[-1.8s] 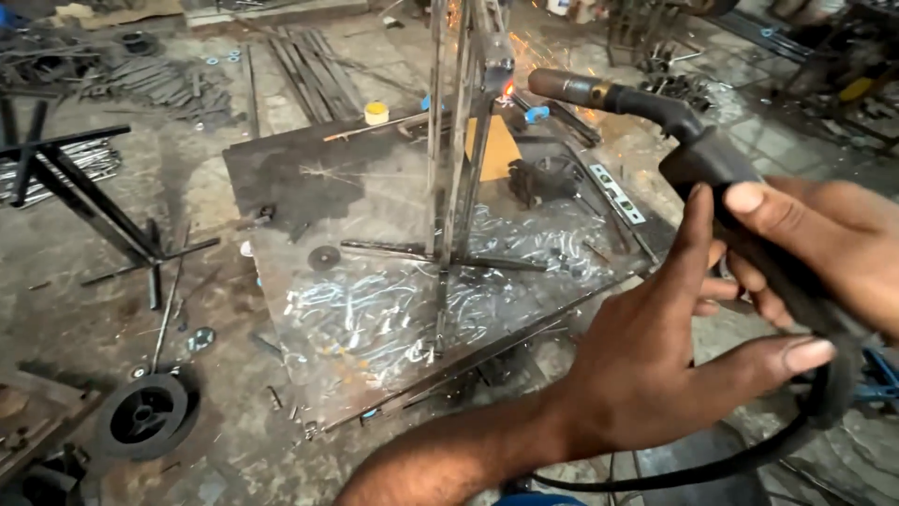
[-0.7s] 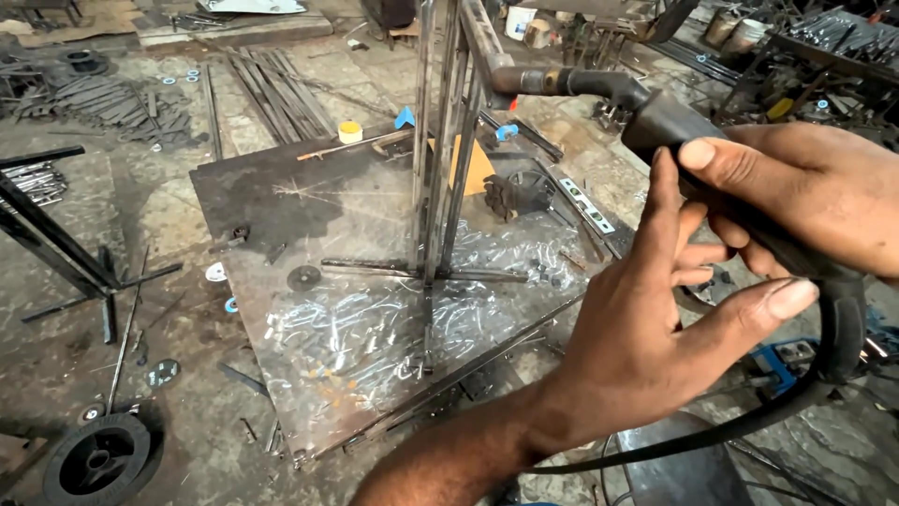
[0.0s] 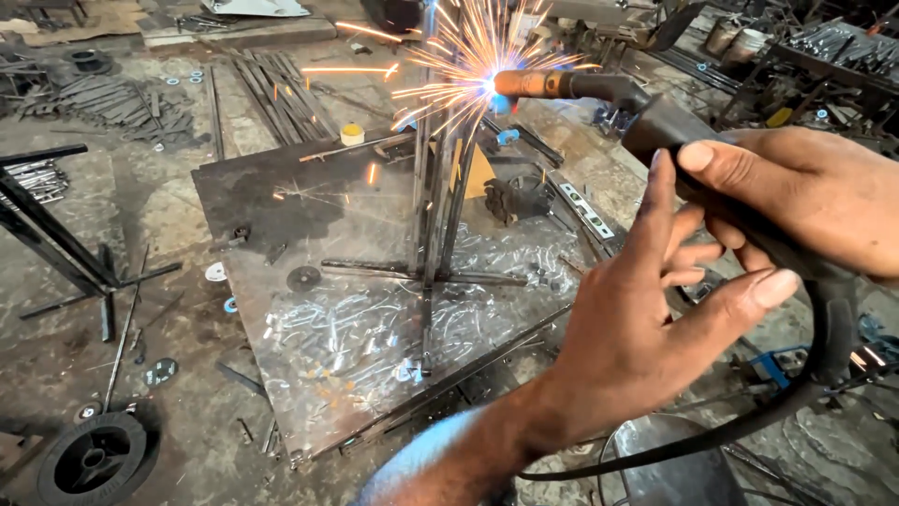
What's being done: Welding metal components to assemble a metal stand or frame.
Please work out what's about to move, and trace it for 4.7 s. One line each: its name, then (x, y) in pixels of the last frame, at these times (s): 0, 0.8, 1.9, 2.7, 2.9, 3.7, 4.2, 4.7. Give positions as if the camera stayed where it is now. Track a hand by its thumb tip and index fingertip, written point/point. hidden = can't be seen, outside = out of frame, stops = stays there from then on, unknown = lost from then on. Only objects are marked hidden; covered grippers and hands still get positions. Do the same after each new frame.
left hand: (788, 291)/(654, 161) (783, 295)/(652, 165) (777, 289)/(648, 153) (779, 291)/(645, 156) (776, 293)/(649, 159) (769, 289)/(639, 165) (776, 292)/(636, 171) (771, 298)/(633, 172)
right hand: (692, 154)/(700, 211) (691, 155)/(691, 211) (680, 151)/(685, 206) (685, 151)/(688, 211) (686, 151)/(691, 211) (677, 158)/(678, 212) stops

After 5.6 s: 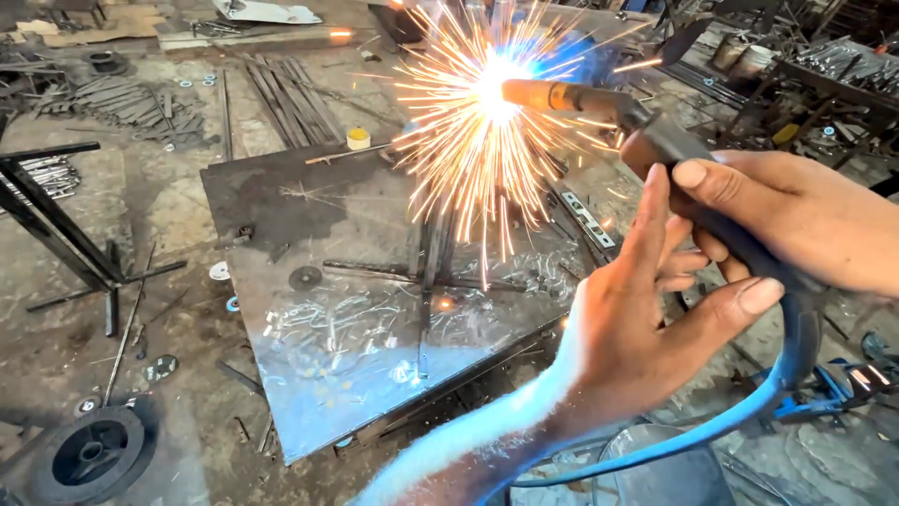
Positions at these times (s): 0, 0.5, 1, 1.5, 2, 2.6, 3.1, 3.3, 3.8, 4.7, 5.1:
left hand: (775, 298)/(647, 171) (772, 299)/(648, 168) (771, 298)/(645, 168) (764, 294)/(654, 169) (765, 293)/(646, 172) (767, 293)/(645, 168) (760, 290)/(647, 168) (761, 295)/(647, 170) (759, 291)/(641, 168) (759, 290)/(649, 173) (766, 294)/(652, 171)

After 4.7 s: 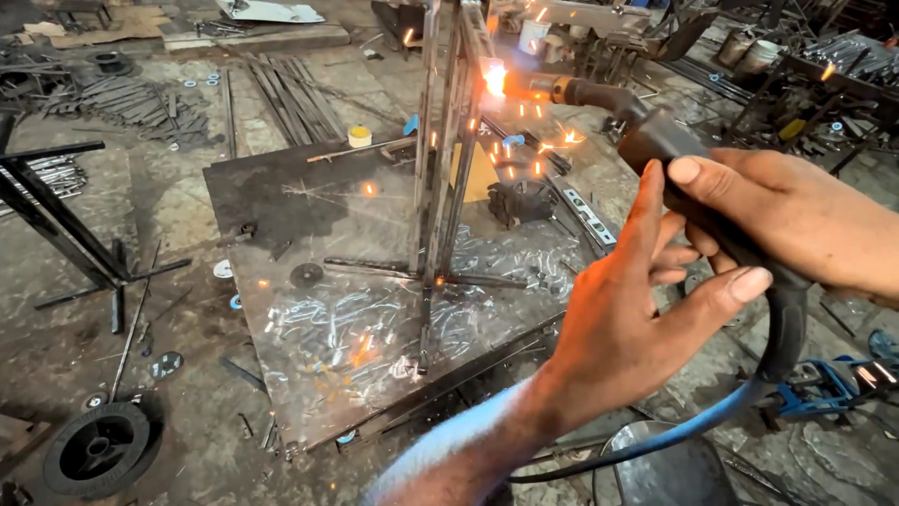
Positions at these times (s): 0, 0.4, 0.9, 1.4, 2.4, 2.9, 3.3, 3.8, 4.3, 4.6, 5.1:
black MIG welding torch with cable: (664, 148) (668, 149) (675, 150) (697, 269) (763, 304) (718, 299) (757, 251) (757, 204) (596, 228) (575, 248) (587, 216)
left hand: (756, 283)/(647, 167) (764, 287)/(650, 164) (771, 291)/(656, 165) (675, 428)/(651, 323) (535, 420)/(510, 383) unknown
right hand: (685, 168)/(687, 220) (682, 167)/(685, 219) (689, 172)/(686, 217) (706, 291)/(692, 326) (728, 322)/(706, 328) (686, 315)/(671, 320) (721, 282)/(704, 287) (737, 236)/(718, 242) (567, 246)/(565, 249) (551, 272)/(553, 271) (587, 286)/(587, 273)

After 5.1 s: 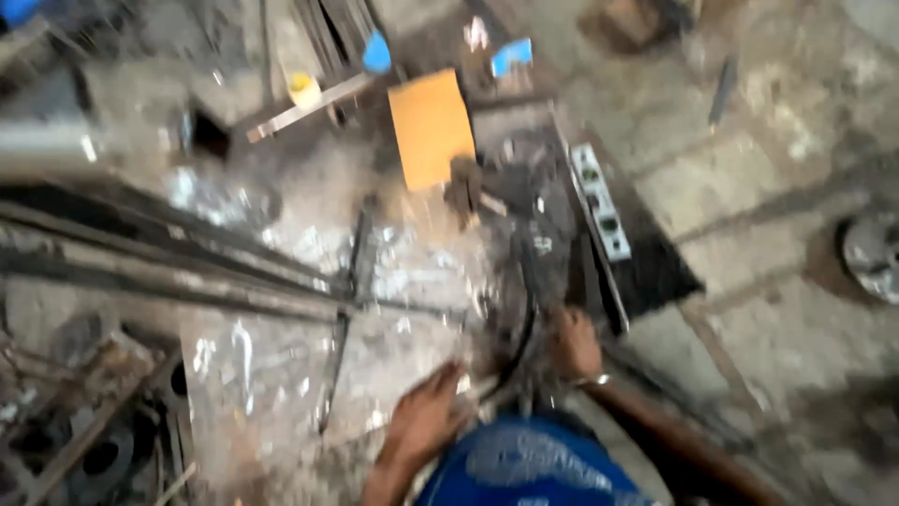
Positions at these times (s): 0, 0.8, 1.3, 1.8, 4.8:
left hand: (472, 413)/(459, 366) (448, 442)/(446, 392) (480, 438)/(472, 392) (508, 446)/(492, 402) outside/(853, 48)
right hand: (552, 333)/(561, 308) outside (621, 411)/(636, 399) (666, 411)/(667, 410) unknown

